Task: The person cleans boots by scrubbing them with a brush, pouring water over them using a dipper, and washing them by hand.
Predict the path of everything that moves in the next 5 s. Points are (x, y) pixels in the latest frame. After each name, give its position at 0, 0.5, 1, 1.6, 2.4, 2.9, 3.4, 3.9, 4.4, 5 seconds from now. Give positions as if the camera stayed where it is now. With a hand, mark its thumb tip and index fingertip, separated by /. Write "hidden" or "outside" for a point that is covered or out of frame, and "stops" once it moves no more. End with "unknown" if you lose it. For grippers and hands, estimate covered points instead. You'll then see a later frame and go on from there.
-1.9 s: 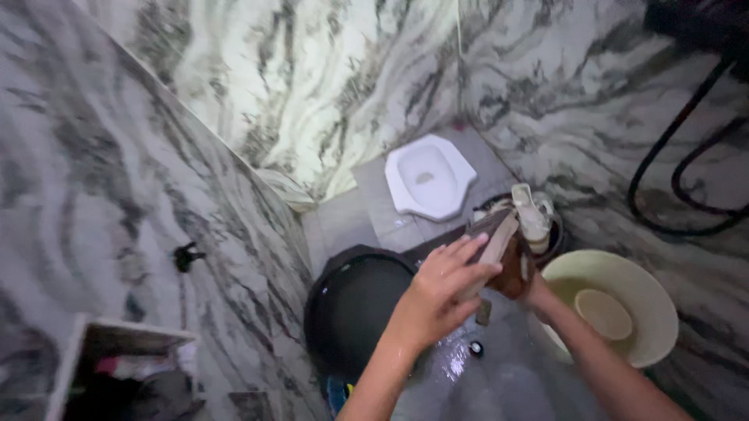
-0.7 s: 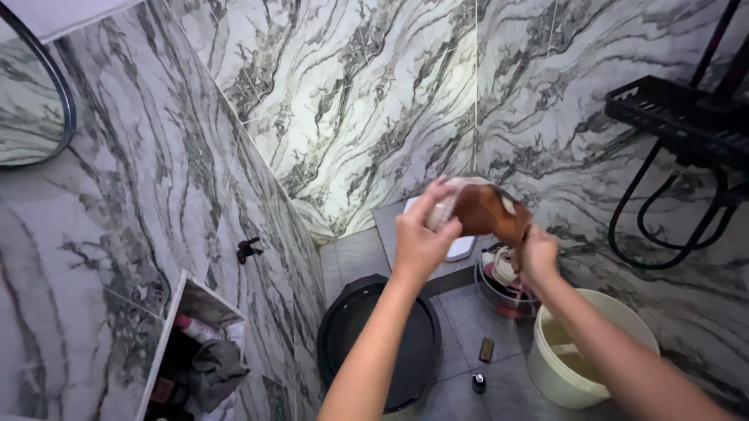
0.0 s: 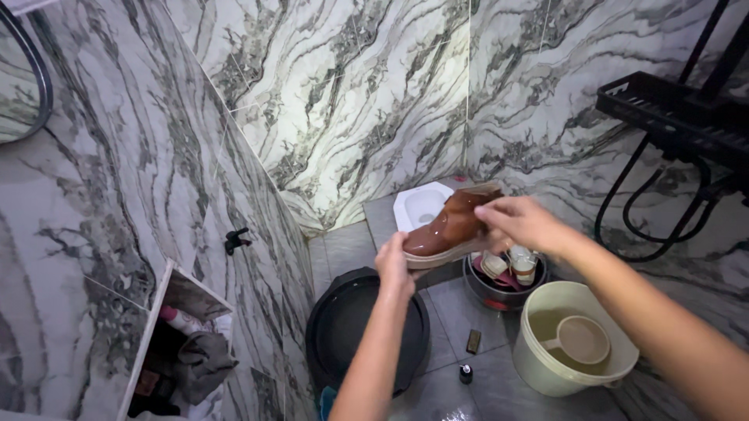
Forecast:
brown leather ankle boot: (452, 228) (465, 236) (472, 213) (478, 211) (492, 317) (457, 352) (455, 345) (455, 339) (466, 341) (502, 264)
small scrub brush: (473, 341) (473, 341) (473, 341) (473, 341) (473, 341) (473, 341) (473, 341) (480, 326) (501, 342) (494, 272)
left hand: (402, 232)/(404, 232) (433, 220)/(427, 211) (460, 228)/(451, 208) (469, 233)/(461, 217) (468, 299)/(461, 263) (453, 364)/(438, 335) (449, 348)/(439, 359) (441, 348)/(439, 363) (447, 343)/(453, 352) (471, 276)/(477, 282)
right hand: (487, 215)/(482, 221) (490, 238)/(479, 211) (519, 203)/(510, 197) (510, 199)/(513, 195) (481, 305)/(465, 269) (458, 312)/(455, 294) (492, 344)/(493, 336) (490, 345)/(496, 334) (504, 356)/(519, 346) (483, 294)/(486, 266)

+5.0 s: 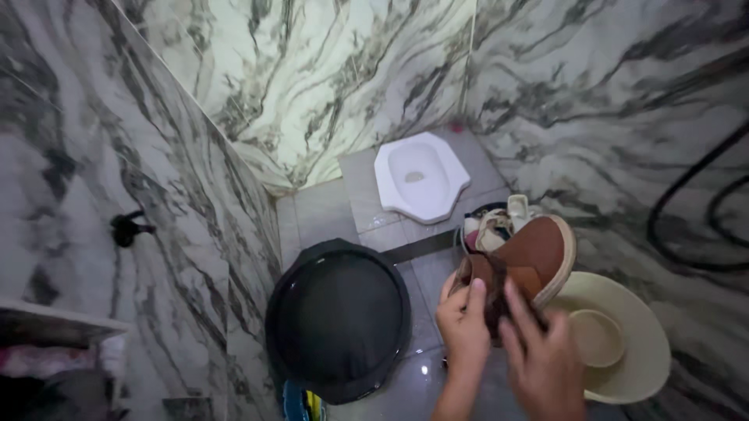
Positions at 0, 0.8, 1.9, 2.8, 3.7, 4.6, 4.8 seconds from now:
brown leather ankle boot: (524, 267) (536, 246) (577, 384) (506, 380) (478, 380) (480, 355) (489, 347)
small scrub brush: (529, 311) outside (719, 362) (595, 289) (489, 312) (446, 365) (550, 214)
left hand: (478, 283)/(486, 289) (473, 249)/(476, 240) (462, 239)/(458, 276) (441, 183)/(476, 164) (421, 256)/(455, 257) (417, 253)/(442, 249) (416, 260)/(443, 262)
right hand: (499, 321)/(507, 280) (636, 353)/(671, 260) (637, 333)/(554, 294) (558, 259)/(536, 250) (512, 336)/(421, 337) (502, 379)/(417, 398) (559, 265)/(502, 231)

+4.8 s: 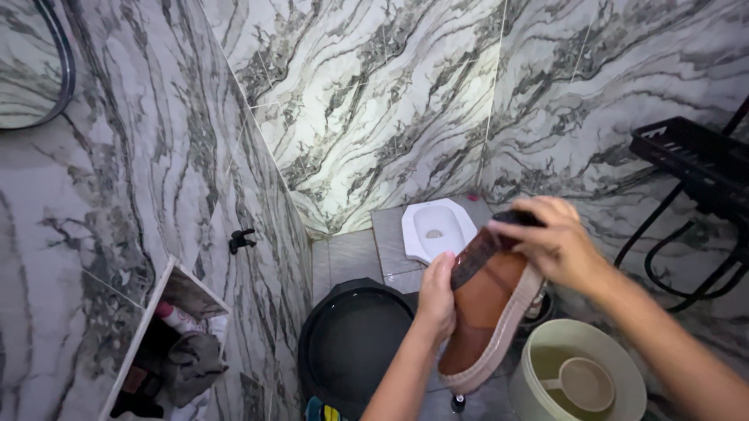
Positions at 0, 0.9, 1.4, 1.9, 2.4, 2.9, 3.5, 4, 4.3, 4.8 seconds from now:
brown leather ankle boot: (489, 306) (462, 401) (456, 410) (480, 412) (485, 407) (495, 409) (494, 411) (486, 391) (493, 395) (493, 393)
small scrub brush: (515, 222) (522, 389) (462, 377) stops
cream plastic water dipper: (585, 384) (585, 384) (585, 384) (595, 408) (561, 393) (576, 398) (528, 343) (525, 341) (528, 343) (547, 379)
left hand: (450, 255)/(465, 258) (431, 364)/(447, 367) (445, 398)/(453, 396) (466, 396)/(475, 399) (478, 398)/(480, 406) (499, 387)/(484, 397) (502, 405)/(482, 392) (499, 401)/(470, 376) (498, 388)/(485, 375) (482, 375)/(498, 390)
right hand: (521, 248)/(493, 225) (532, 376)/(518, 375) (514, 399)/(513, 402) (558, 409)/outside outside outside (515, 387)/(522, 383) (513, 378)/(522, 376) (517, 379)/(525, 382) (544, 389)/(572, 372)

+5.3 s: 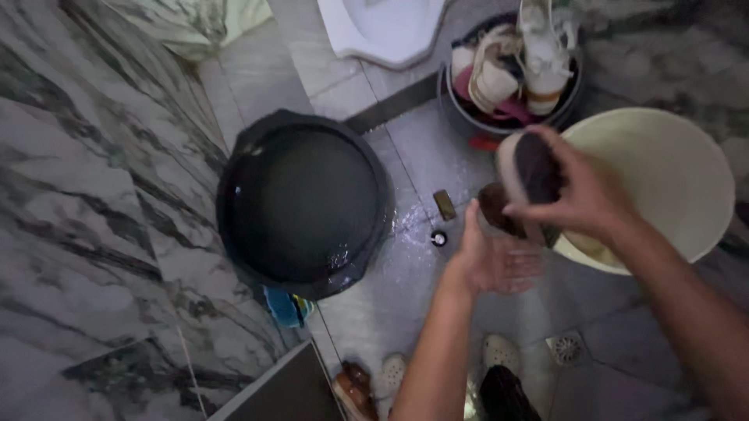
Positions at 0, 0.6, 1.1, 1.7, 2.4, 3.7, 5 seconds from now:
brown leather ankle boot: (525, 181) (677, 138) hidden outside (475, 3) (480, 85) (451, 59)
left hand: (479, 201)/(538, 242) (605, 268)/(563, 218) (629, 298)/(597, 211) (520, 201)/(478, 137) (461, 131)/(461, 125) (465, 114)/(455, 101) (334, 171)/(339, 151)
right hand: (513, 214)/(531, 132) outside unknown

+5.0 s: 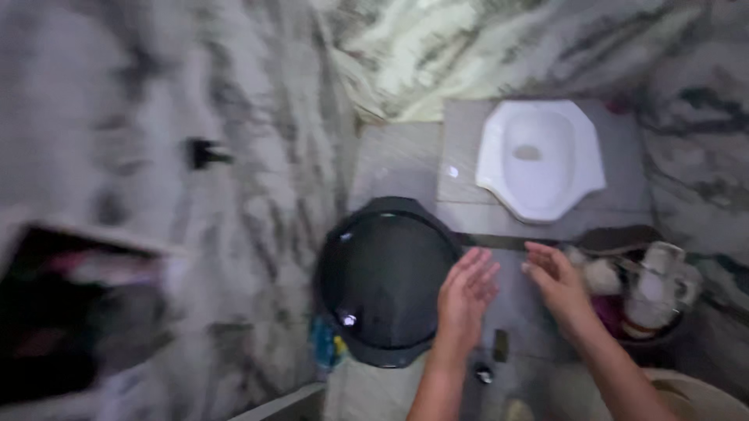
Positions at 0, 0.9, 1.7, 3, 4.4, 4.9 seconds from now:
left hand: (469, 267)/(476, 250) outside/(162, 400) outside outside outside outside
right hand: (528, 267)/(531, 246) (230, 345)/(230, 320) outside (335, 398)/(338, 397) outside unknown

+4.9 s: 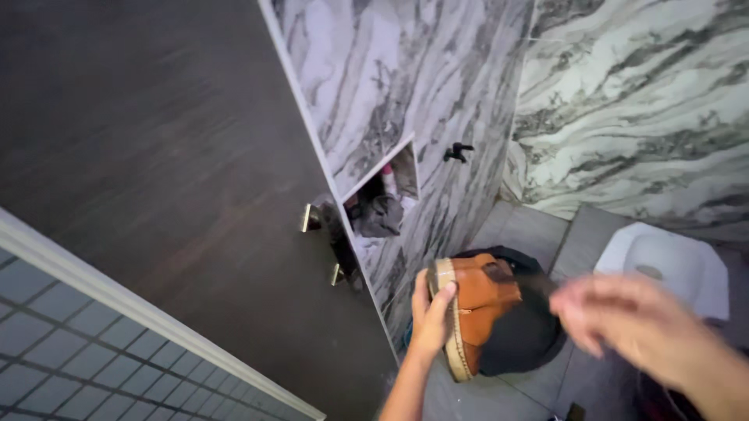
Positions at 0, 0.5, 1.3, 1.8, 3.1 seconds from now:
brown leather ankle boot: (474, 310) (525, 353) (541, 325) stops
left hand: (450, 286)/(446, 268) (483, 299)/(505, 298) (504, 287)/(489, 289) (515, 295)/(488, 293) (489, 296)/(495, 298)
right hand: (574, 313)/(560, 307) (540, 256)/(530, 256) (534, 320)/(544, 311) (534, 321)/(544, 319) (579, 314)/(565, 305)

